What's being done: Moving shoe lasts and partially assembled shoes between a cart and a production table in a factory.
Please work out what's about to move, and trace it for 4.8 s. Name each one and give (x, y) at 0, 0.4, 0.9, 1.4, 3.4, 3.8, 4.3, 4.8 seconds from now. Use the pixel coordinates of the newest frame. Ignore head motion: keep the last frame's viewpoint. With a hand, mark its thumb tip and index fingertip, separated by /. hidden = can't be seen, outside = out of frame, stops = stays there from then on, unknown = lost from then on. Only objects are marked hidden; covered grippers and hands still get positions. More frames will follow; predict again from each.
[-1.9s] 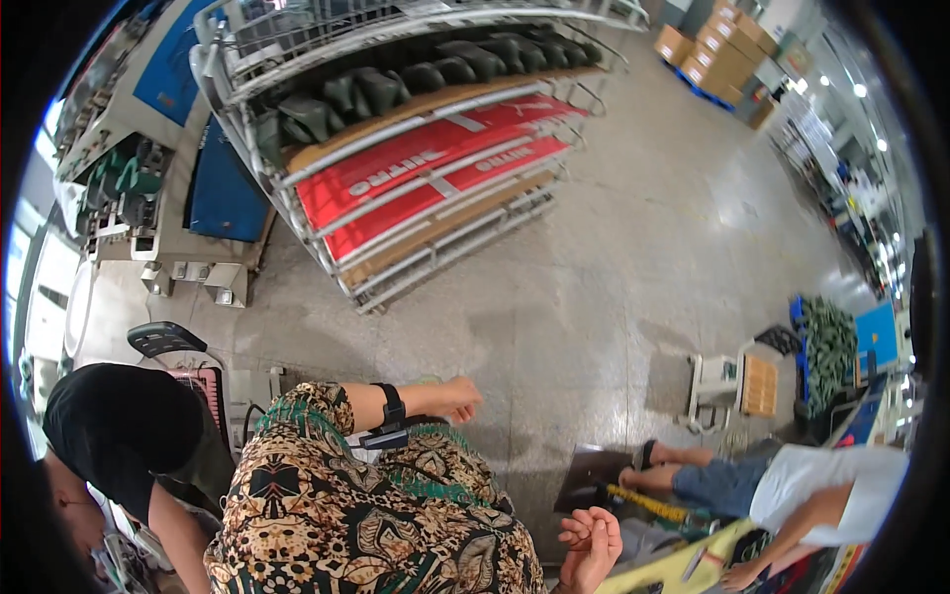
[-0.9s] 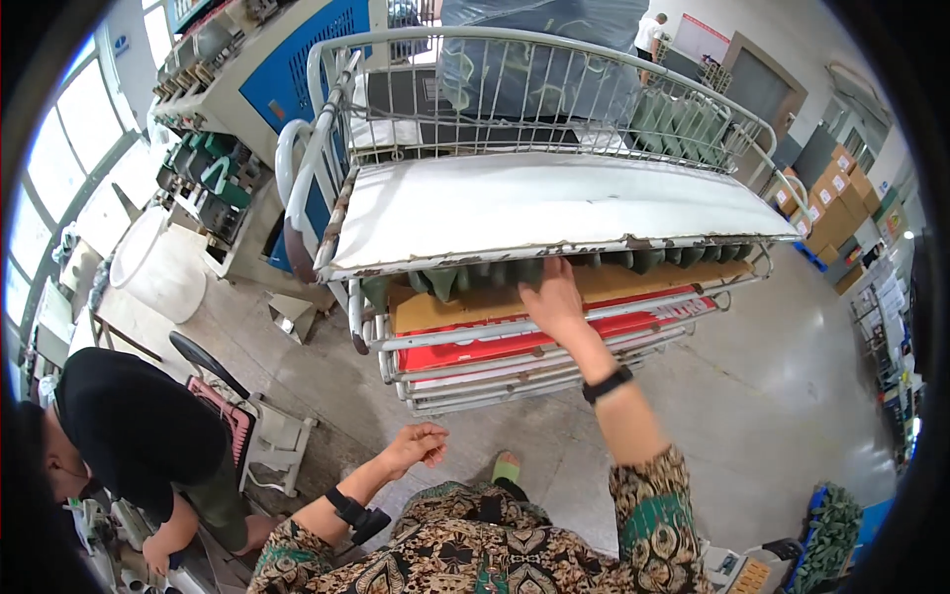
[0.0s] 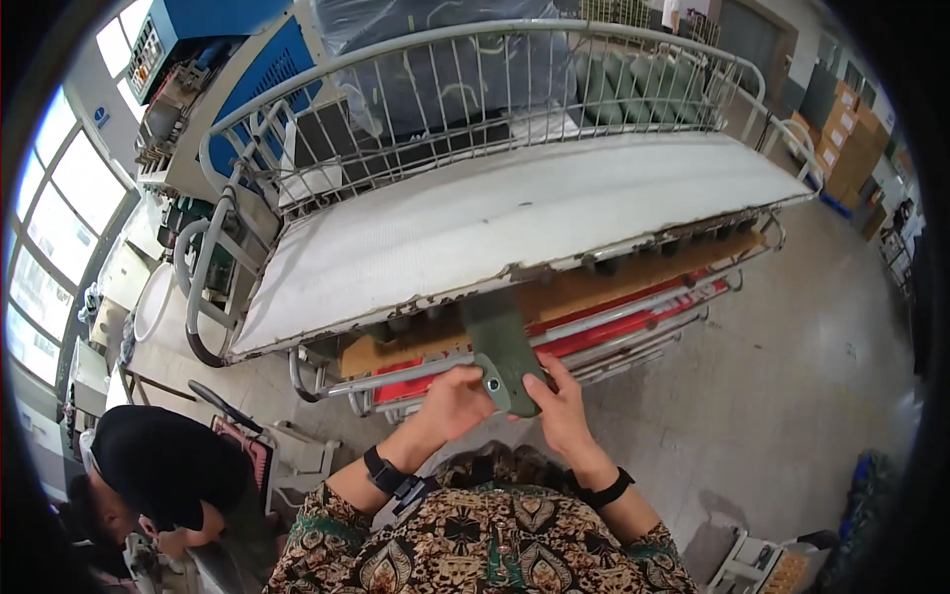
green shoe last: (505, 356) (515, 393) (530, 469) (548, 468) hidden hidden hidden hidden
left hand: (477, 371)/(510, 359) (484, 439)/(503, 400) (521, 481)/(540, 460) (459, 352)/(467, 325) outside outside outside outside
right hand: (529, 382)/(525, 362) (583, 377)/(570, 369) (564, 497)/(551, 475) (595, 521)/(591, 489) unknown

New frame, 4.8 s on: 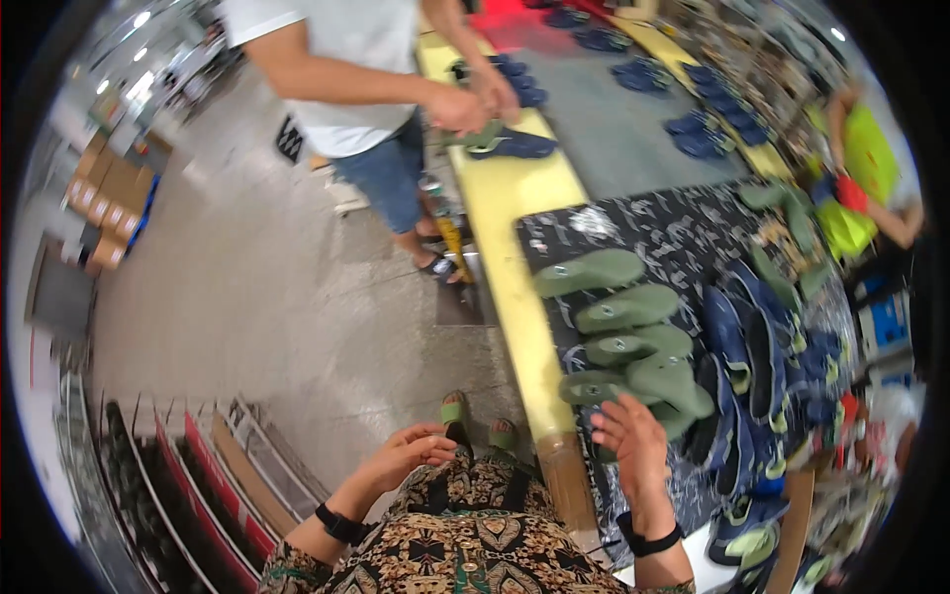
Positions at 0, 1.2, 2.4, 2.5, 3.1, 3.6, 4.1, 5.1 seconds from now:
green shoe last: hidden (166, 573) (169, 549) (163, 538) (199, 456) (267, 474) (341, 472) (764, 217)
green shoe last: hidden hidden hidden hidden (170, 516) (201, 508) (259, 508) (433, 417)
left hand: (435, 437)/(446, 430) (259, 558)/(268, 548) (189, 572)/(190, 575) (191, 568)/(191, 570) (169, 526)/(160, 518) (169, 487)/(178, 481) (235, 484)/(265, 500) (412, 388)/(454, 407)
right hand: (635, 407)/(619, 399) (237, 532)/(236, 523) (175, 532)/(173, 529) (168, 524)/(169, 519) (192, 446)/(198, 440) (257, 479)/(268, 472) (319, 499)/(337, 496) (780, 269)/(762, 254)

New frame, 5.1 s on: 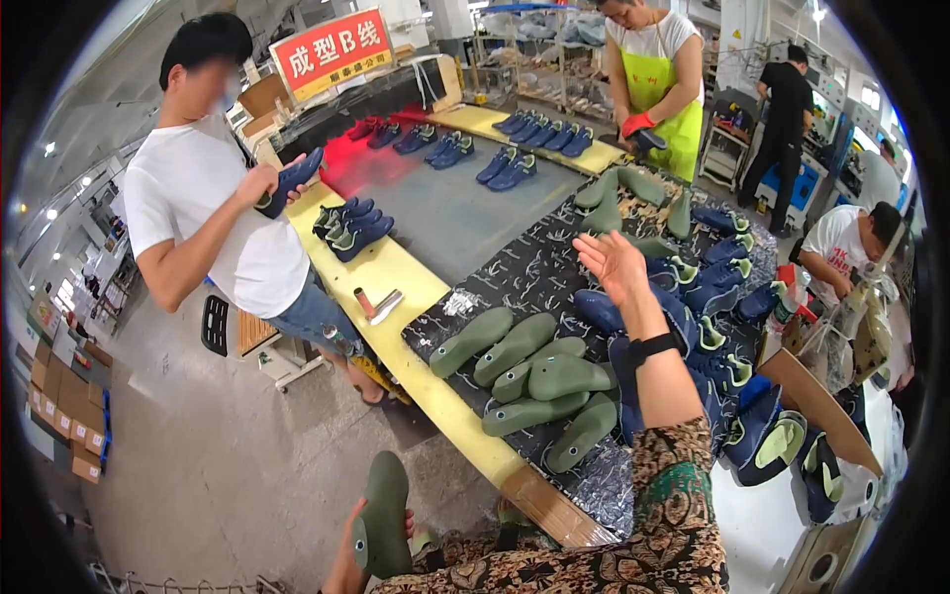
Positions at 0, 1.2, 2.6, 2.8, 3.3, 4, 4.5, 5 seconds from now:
green shoe last: (384, 517) (451, 333) stops
left hand: (356, 499)/(399, 503) (416, 359)/(417, 361) outside outside unknown
right hand: (607, 235)/(587, 236) (527, 466)/(517, 463) outside outside unknown

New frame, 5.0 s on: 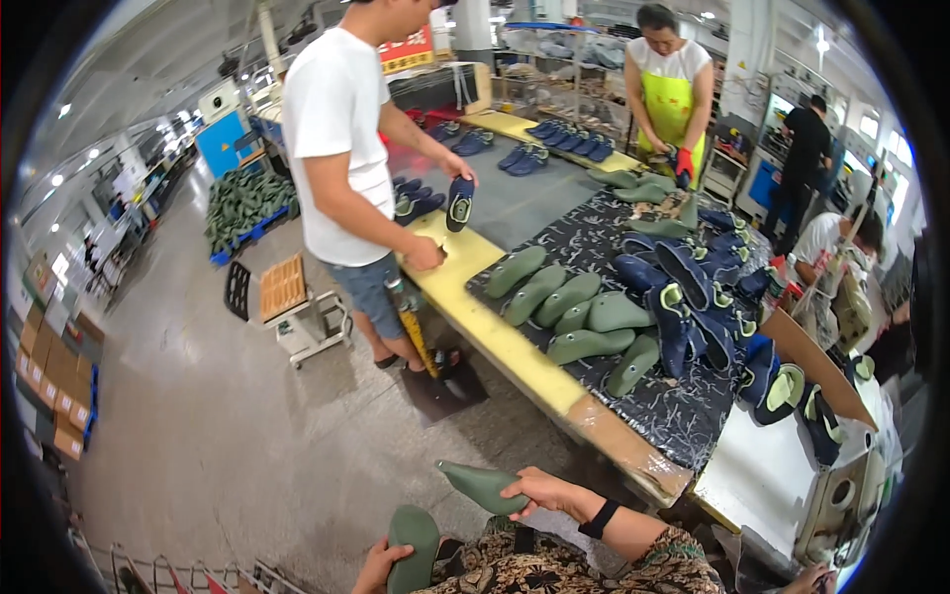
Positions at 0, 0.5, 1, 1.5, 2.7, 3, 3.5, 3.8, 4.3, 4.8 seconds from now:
green shoe last: (482, 486) (562, 355) (596, 256) (629, 194) (629, 194) (629, 194) hidden hidden hidden hidden
green shoe last: (411, 546) (430, 463) (442, 428) (467, 392) (507, 278) (511, 270) hidden hidden hidden hidden
left hand: (407, 548)/(402, 536) (432, 461)/(431, 462) (440, 428)/(436, 438) (465, 395)/(458, 410) (512, 288)/(510, 273) (509, 319)/(509, 290) (397, 489)/(388, 482) (342, 577)/(333, 571) unknown
right hand: (502, 494)/(502, 496) (579, 374)/(566, 379) (611, 258)/(602, 261) (622, 205)/(614, 205) (575, 361)/(559, 363) (569, 354)/(555, 365) (422, 406)/(418, 419) (293, 510)/(297, 515) (249, 593)/outside (203, 578)/(211, 585)

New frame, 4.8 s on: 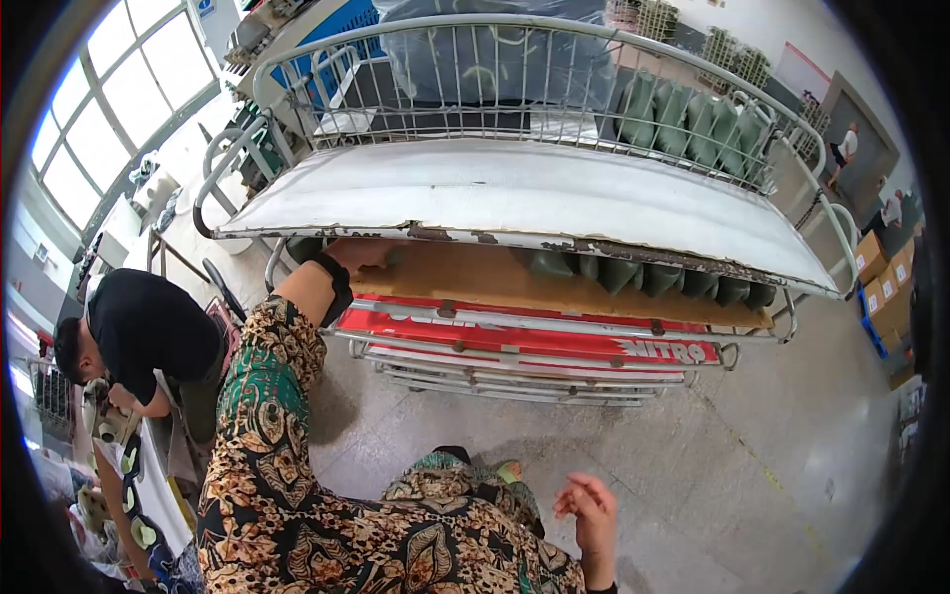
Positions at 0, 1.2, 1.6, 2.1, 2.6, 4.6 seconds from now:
green shoe last: (392, 257) (408, 348) (400, 396) (470, 471) outside outside
green shoe last: (551, 263) hidden (559, 294) (518, 576) outside hidden
left hand: (405, 251)/(419, 246) (403, 375)/(429, 329) (374, 410)/(385, 395) (441, 464)/(460, 456) outside outside
right hand: (577, 491)/(570, 479) (564, 258)/(573, 238) (555, 306)/(562, 306) (507, 586)/(511, 582) outside outside

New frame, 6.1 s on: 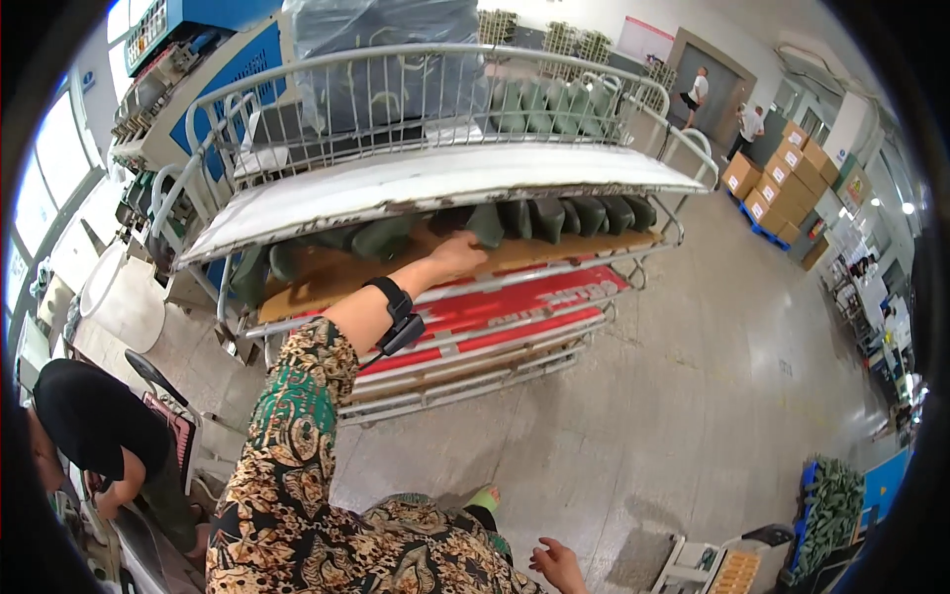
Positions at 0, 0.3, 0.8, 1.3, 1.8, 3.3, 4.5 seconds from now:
green shoe last: (484, 226) (485, 232) (490, 236) (455, 389) (493, 449) hidden hidden
green shoe last: (383, 238) (383, 238) (383, 238) (383, 238) hidden outside outside
left hand: (485, 262)/(477, 250) (485, 233)/(469, 225) (484, 239)/(476, 257) (407, 369)/(414, 377) (401, 251)/(418, 219) outside outside
right hand: (537, 550)/(540, 540) (576, 529)/(577, 521) (563, 452)/(566, 447) (517, 396)/(498, 383) (534, 467)/(522, 466) unknown

